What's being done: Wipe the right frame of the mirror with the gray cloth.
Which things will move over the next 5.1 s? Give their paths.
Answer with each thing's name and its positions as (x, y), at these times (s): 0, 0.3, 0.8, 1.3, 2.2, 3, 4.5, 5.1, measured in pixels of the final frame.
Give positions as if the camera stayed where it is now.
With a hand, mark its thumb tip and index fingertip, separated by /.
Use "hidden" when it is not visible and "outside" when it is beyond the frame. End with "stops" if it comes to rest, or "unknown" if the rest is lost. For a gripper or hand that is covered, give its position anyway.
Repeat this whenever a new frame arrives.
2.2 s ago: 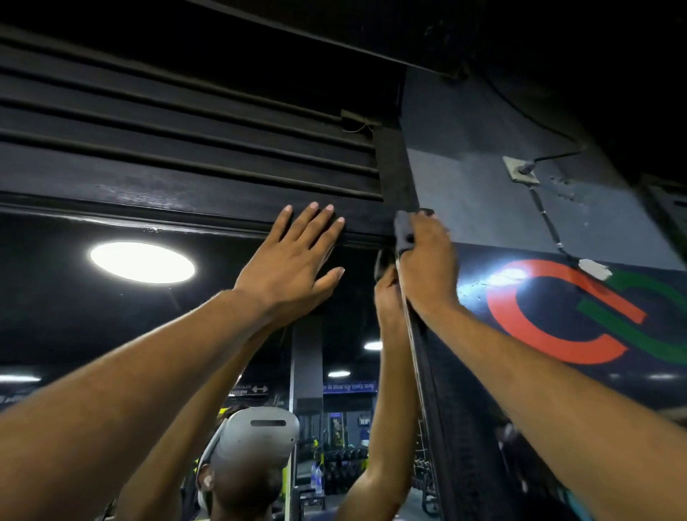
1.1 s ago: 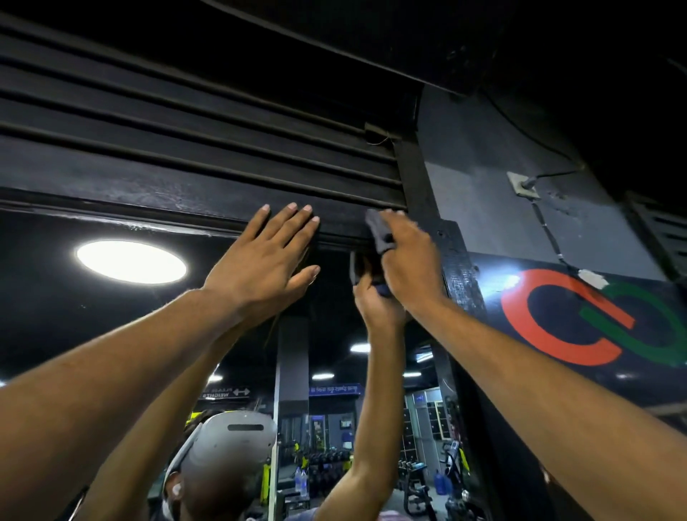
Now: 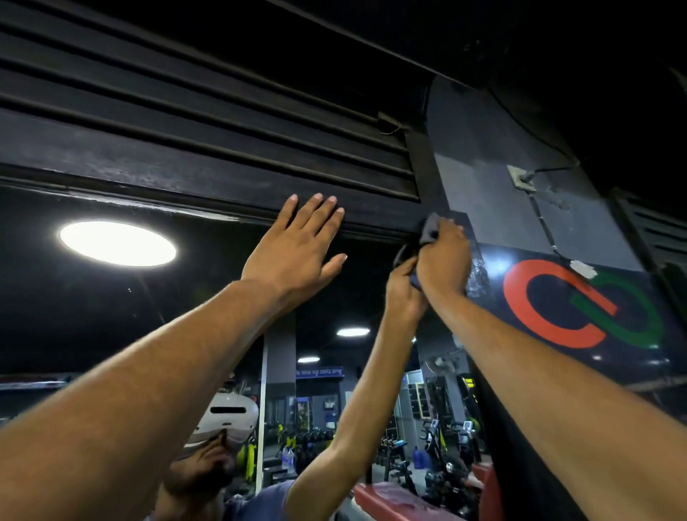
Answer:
gray cloth: (427, 232) (407, 213) (402, 215) (414, 189) (370, 184) (292, 211) (228, 179) (192, 188)
left hand: (344, 250)/(340, 202) (344, 254)/(340, 203) (343, 255)/(337, 207) (300, 238)/(297, 187) (241, 237)/(247, 185) (223, 246)/(218, 184) (170, 240)/(174, 176) (130, 229)/(154, 169)
right hand: (441, 245)/(440, 229) (419, 227)/(408, 204) (412, 230)/(404, 198) (423, 200)/(414, 186) (379, 191)/(369, 177) (298, 202)/(286, 193) (223, 167)/(214, 162) (194, 161)/(193, 156)

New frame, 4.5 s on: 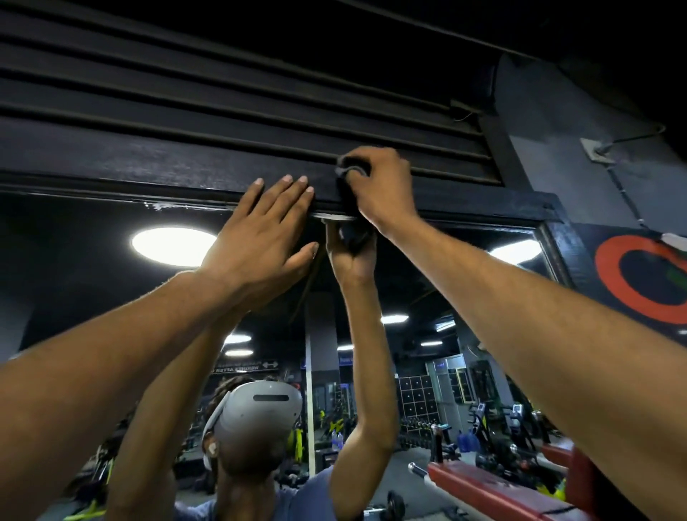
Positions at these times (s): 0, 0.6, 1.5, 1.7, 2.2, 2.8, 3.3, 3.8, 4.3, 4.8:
gray cloth: (350, 183) (326, 194) (283, 187) (355, 154) (284, 178) (261, 193) (160, 170) (223, 182) (180, 185) (176, 173)
left hand: (317, 241)/(308, 185) (295, 235)/(293, 180) (209, 231)/(204, 166) (208, 230)/(203, 166) (206, 234)/(204, 172) (141, 224)/(158, 163) (79, 228)/(104, 161) (93, 230)/(101, 161) (87, 228)/(101, 161) (83, 231)/(105, 165)
right hand: (347, 172)/(337, 168) (329, 170)/(328, 165) (292, 171)/(287, 170) (367, 145)/(370, 145) (287, 175)/(281, 161) (267, 190)/(261, 177) (159, 150)/(159, 139) (224, 173)/(228, 163) (180, 176)/(182, 167) (172, 159)/(173, 150)

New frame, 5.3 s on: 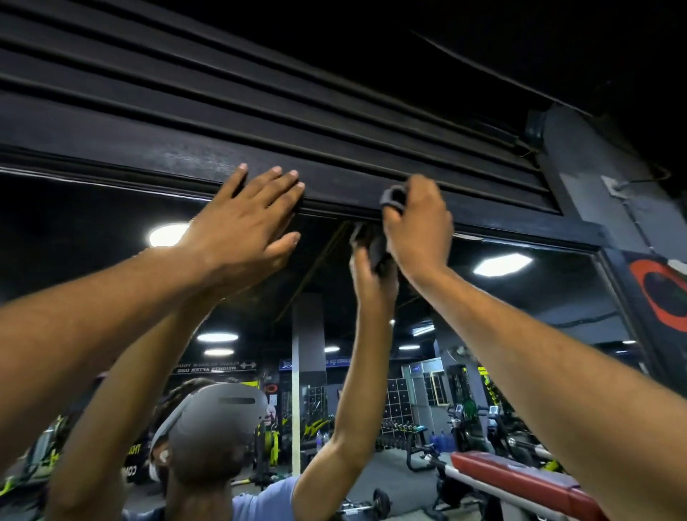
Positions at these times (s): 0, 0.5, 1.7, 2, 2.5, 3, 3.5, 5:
gray cloth: (390, 206) (395, 157) (298, 173) (273, 159) (240, 155) (239, 179) (197, 171) (81, 157)
left hand: (300, 232)/(300, 179) (233, 222)/(245, 168) (165, 203)/(178, 146) (99, 210)/(118, 146) (83, 212)/(113, 147) (88, 212)/(110, 147) (80, 209)/(107, 149) outside
right hand: (392, 202)/(403, 196) (399, 163)/(407, 157) (308, 164)/(304, 153) (282, 157)/(286, 151) (245, 143)/(252, 141) (244, 151)/(249, 153) (210, 136)/(222, 131) (81, 121)/(93, 120)

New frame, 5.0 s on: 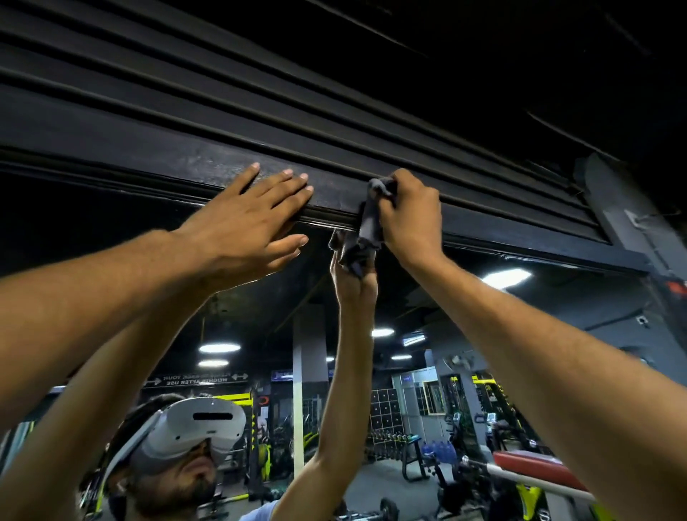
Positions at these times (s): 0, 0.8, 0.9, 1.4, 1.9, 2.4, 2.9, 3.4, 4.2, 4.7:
gray cloth: (371, 215) (375, 216) (353, 209) (355, 185) (339, 212) (341, 186) (296, 194) (274, 154) (138, 168) (115, 145)
left hand: (306, 232)/(308, 179) (288, 236)/(283, 175) (289, 237)/(283, 175) (263, 227)/(258, 163) (267, 229)/(260, 165) (174, 216)/(186, 152) (132, 214)/(146, 147) (94, 189)/(90, 122) (98, 191)/(93, 122) (1, 177)/(11, 100)
right hand: (383, 192)/(385, 190) (388, 192)/(400, 193) (364, 189)/(374, 192) (363, 175)/(370, 172) (344, 189)/(363, 184) (342, 166)/(354, 168) (301, 176)/(320, 172) (272, 131)/(286, 132) (143, 141)/(148, 140) (120, 116)/(140, 103)

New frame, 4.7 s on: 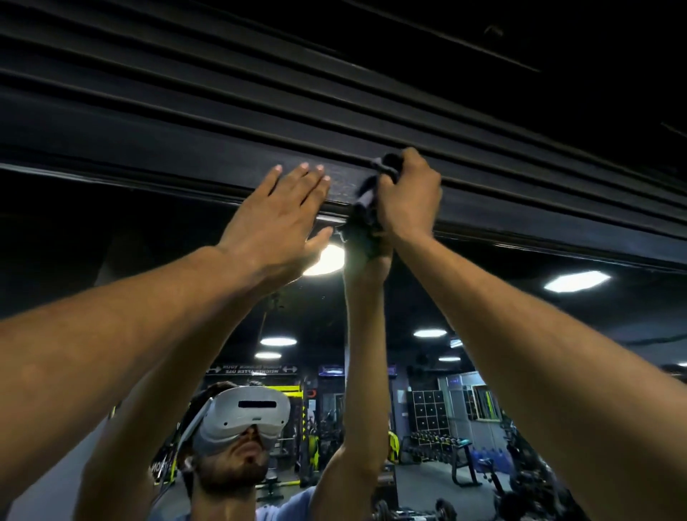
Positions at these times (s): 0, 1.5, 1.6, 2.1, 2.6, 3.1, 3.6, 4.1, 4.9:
gray cloth: (372, 191) (349, 174) (296, 160) (332, 191) (301, 176) (258, 193) (243, 161) (164, 188) (56, 139)
left hand: (335, 224)/(330, 168) (255, 223)/(247, 159) (255, 224)/(248, 161) (254, 221)/(249, 159) (175, 203)/(180, 139) (152, 209)/(156, 143) (80, 195)/(95, 129) (60, 208)/(83, 138) outside/(34, 125)
right hand: (386, 172)/(392, 159) (354, 154)/(359, 146) (292, 140)/(294, 132) (341, 179)/(351, 170) (311, 155)/(324, 146) (260, 174)/(279, 162) (241, 137)/(264, 131) (169, 172)/(180, 146) (57, 129)/(58, 110)

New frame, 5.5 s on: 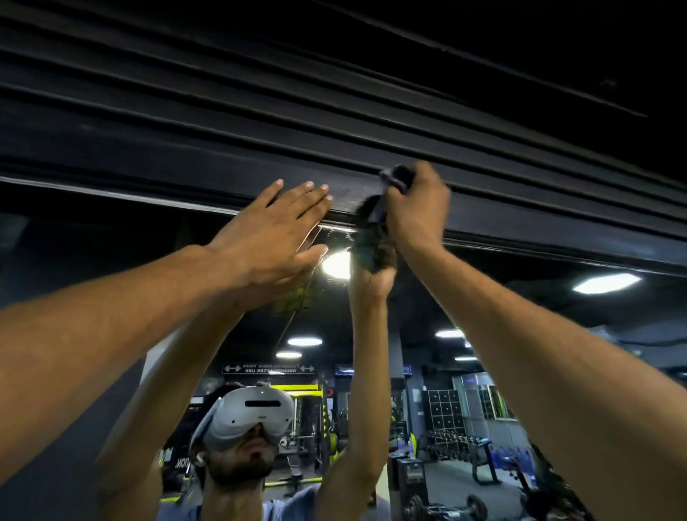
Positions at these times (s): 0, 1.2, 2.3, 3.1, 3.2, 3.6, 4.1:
gray cloth: (384, 200) (341, 182) (265, 169) (244, 180) (284, 154) (186, 176) (170, 179)
left hand: (327, 244)/(330, 190) (235, 236)/(250, 177) (214, 231)/(225, 171) (165, 221)/(189, 167) (141, 214)/(167, 160) (100, 219)/(133, 158) (87, 221)/(116, 157)
right hand: (392, 187)/(399, 177) (352, 177)/(352, 165) (266, 158)/(269, 150) (244, 150)/(254, 141) (281, 149)/(297, 140) (182, 169)/(189, 154) (174, 151)/(188, 147)

